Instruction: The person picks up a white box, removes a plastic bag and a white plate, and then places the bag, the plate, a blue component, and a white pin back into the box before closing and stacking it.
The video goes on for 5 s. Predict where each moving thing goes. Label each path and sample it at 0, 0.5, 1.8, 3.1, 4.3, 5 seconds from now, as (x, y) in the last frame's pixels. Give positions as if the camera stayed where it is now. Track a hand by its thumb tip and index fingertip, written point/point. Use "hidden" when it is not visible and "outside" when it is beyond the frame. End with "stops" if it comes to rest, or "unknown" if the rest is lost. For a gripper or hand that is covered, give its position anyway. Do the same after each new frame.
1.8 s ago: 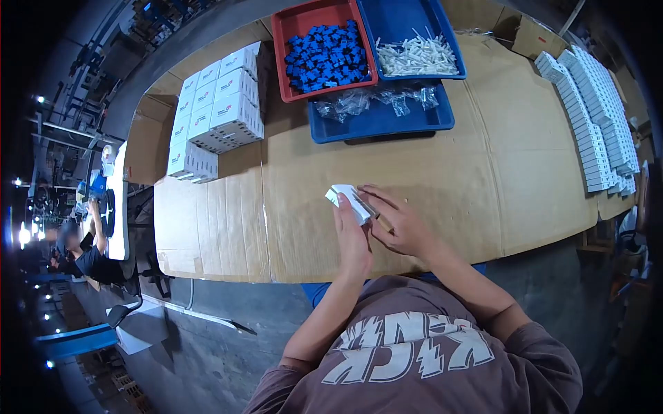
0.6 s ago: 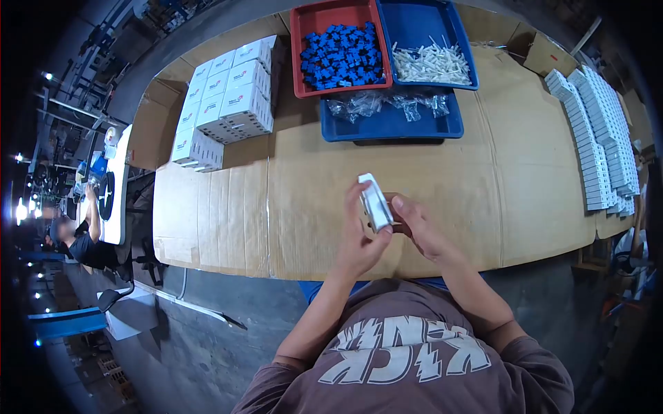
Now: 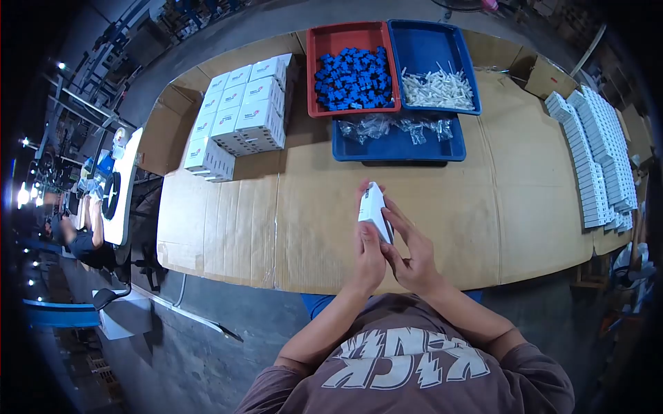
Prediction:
white square box base: (370, 211) (374, 210) (390, 219) (383, 226) (371, 209) (370, 208)
white square cover plate: (379, 212) (386, 209) (402, 217) (429, 200) (418, 212) (418, 212)
small clear plastic bag: hidden hidden hidden hidden (441, 133) (390, 205)
left hand: (360, 224)/(366, 184) (364, 232)/(373, 179) (396, 241)/(387, 196) (360, 213)/(389, 204) (382, 242)/(378, 222) (384, 218)/(386, 212)
right hand: (383, 245)/(385, 209) (396, 239)/(391, 208) (399, 227)/(393, 205) (436, 204)/(430, 172) (437, 145)/(438, 143) (406, 215)/(409, 210)

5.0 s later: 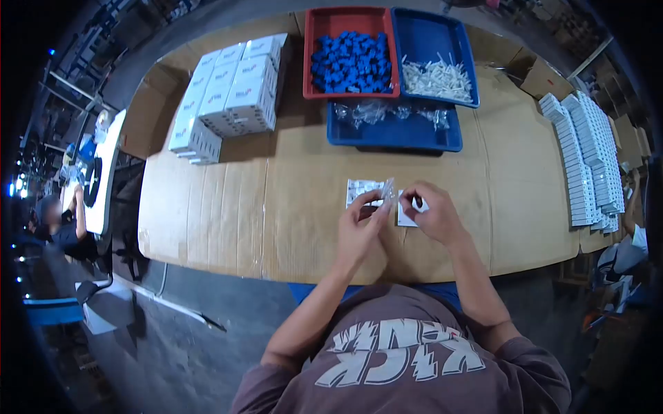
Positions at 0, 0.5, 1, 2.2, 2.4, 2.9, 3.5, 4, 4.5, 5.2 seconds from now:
small clear plastic bag: (390, 193) (394, 204) (382, 203) (383, 204) (386, 202) (377, 207) (391, 210) (390, 212) (384, 211) (395, 218)
left hand: (384, 205)/(384, 200) (385, 193)/(389, 200) (365, 194)/(374, 198) (383, 210)/(383, 203) (385, 209)/(382, 207) (369, 198)/(375, 207) (385, 208)/(373, 183) (386, 226)/(386, 200) (387, 225)/(388, 203) (387, 214)/(395, 216)
right hand: (405, 203)/(408, 198) (407, 203)/(403, 203) (394, 200)/(389, 205) (388, 203)/(387, 198) (392, 201)/(390, 197) (394, 209)/(391, 202) (393, 211)/(388, 213) (397, 206)/(391, 205) (390, 219)/(390, 217) (400, 212)/(388, 213)

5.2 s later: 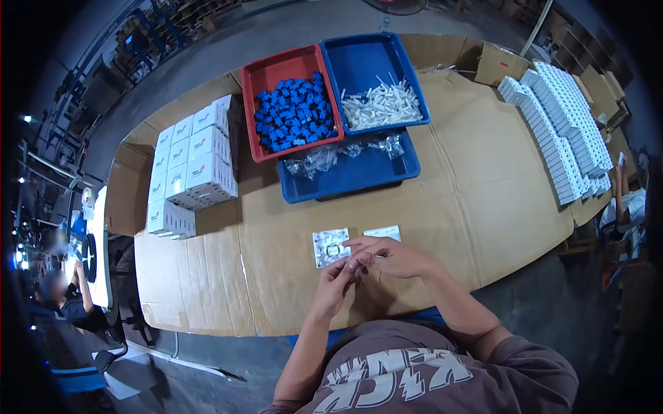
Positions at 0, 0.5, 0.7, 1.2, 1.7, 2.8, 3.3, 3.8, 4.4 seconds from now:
small clear plastic bag: (358, 265) (362, 275) (364, 278) (355, 275) (350, 253) (348, 260) (348, 265) (353, 266) (352, 268)
small metal screw: hidden hidden hidden (410, 76) (394, 158) (345, 245) hidden hidden hidden
left hand: (351, 263)/(361, 261) (353, 263)/(375, 270) (355, 267)/(374, 270) (347, 263)/(368, 266) (336, 242)/(365, 243) (332, 248)/(352, 250) (339, 253)/(355, 255) (341, 255)/(358, 255) (344, 258)/(366, 258)
right hand: (359, 261)/(350, 263) (410, 86)/(406, 83) (404, 81)/(399, 80) (411, 78)/(405, 69) (398, 156)/(397, 153) (349, 250)/(345, 250) (348, 257)/(347, 262) (348, 264)/(345, 266) (396, 108)/(394, 101)

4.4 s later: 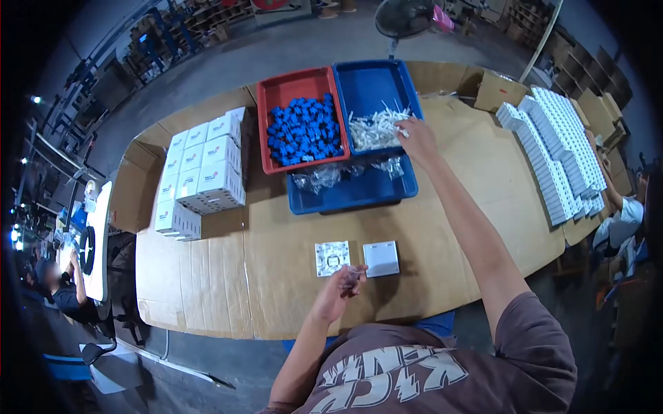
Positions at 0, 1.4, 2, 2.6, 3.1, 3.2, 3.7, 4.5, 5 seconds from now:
small white pin: (403, 131) (374, 243) (350, 267) hidden hidden hidden hidden hidden hidden
left hand: (344, 267)/(364, 269) (333, 261)/(355, 257) (341, 265)/(356, 264) (341, 269)/(355, 266) (340, 269)/(356, 269) (340, 268)/(356, 268) (340, 269)/(354, 267) (340, 274)/(357, 271) (342, 276)/(357, 273)
right hand: (399, 132)/(397, 126) (374, 242)/(374, 237) (356, 266)/(351, 261) (349, 273)/(347, 277) (347, 270)/(342, 274) (346, 269)/(342, 273) (346, 272)/(345, 275) (371, 122)/(371, 120) (370, 126)/(372, 126)

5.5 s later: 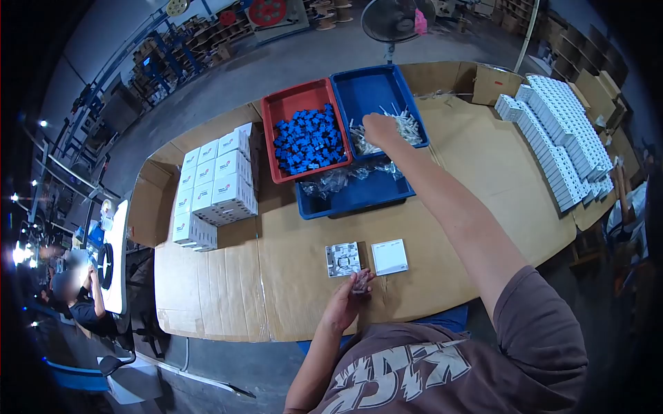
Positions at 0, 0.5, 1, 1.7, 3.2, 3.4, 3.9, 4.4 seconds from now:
small white pin: hidden (363, 127) (380, 132) (366, 262) hidden hidden hidden hidden
right hand: (371, 130)/(369, 127) (366, 130)/(372, 126) (374, 133)/(376, 124) (367, 257)/(366, 254) (356, 272)/(351, 275) (356, 269)/(352, 272) (353, 273)/(355, 281) (383, 134)/(379, 130)

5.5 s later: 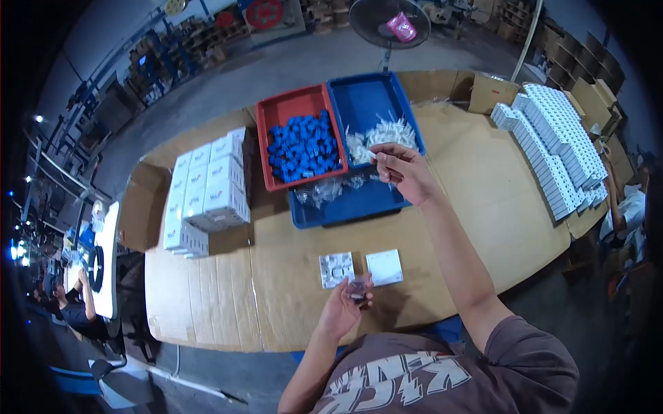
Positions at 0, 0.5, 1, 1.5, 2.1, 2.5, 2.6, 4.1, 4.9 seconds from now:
small clear plastic bag: (357, 290) (356, 287) (357, 291) (358, 293) (357, 294) (356, 291) (358, 288) (348, 288) (354, 269)
small white pin: (372, 154) (364, 273) (358, 281) hidden hidden hidden hidden hidden hidden
small white pin: hidden hidden hidden hidden hidden hidden hidden (399, 122) (354, 252)
left hand: (344, 278)/(367, 273) (343, 280)/(362, 277) (346, 282)/(363, 281) (348, 286)/(361, 285) (345, 283)/(361, 281) (345, 283)/(360, 279) (346, 281)/(363, 279) (344, 285)/(353, 280) (339, 262)/(358, 256)
right hand: (381, 154)/(372, 149) (367, 272)/(362, 269) (365, 279)/(361, 274) (363, 286)/(357, 284) (355, 283)/(350, 287) (357, 281)/(355, 285) (359, 270)/(358, 273) (407, 120)/(401, 117) (359, 247)/(357, 245)

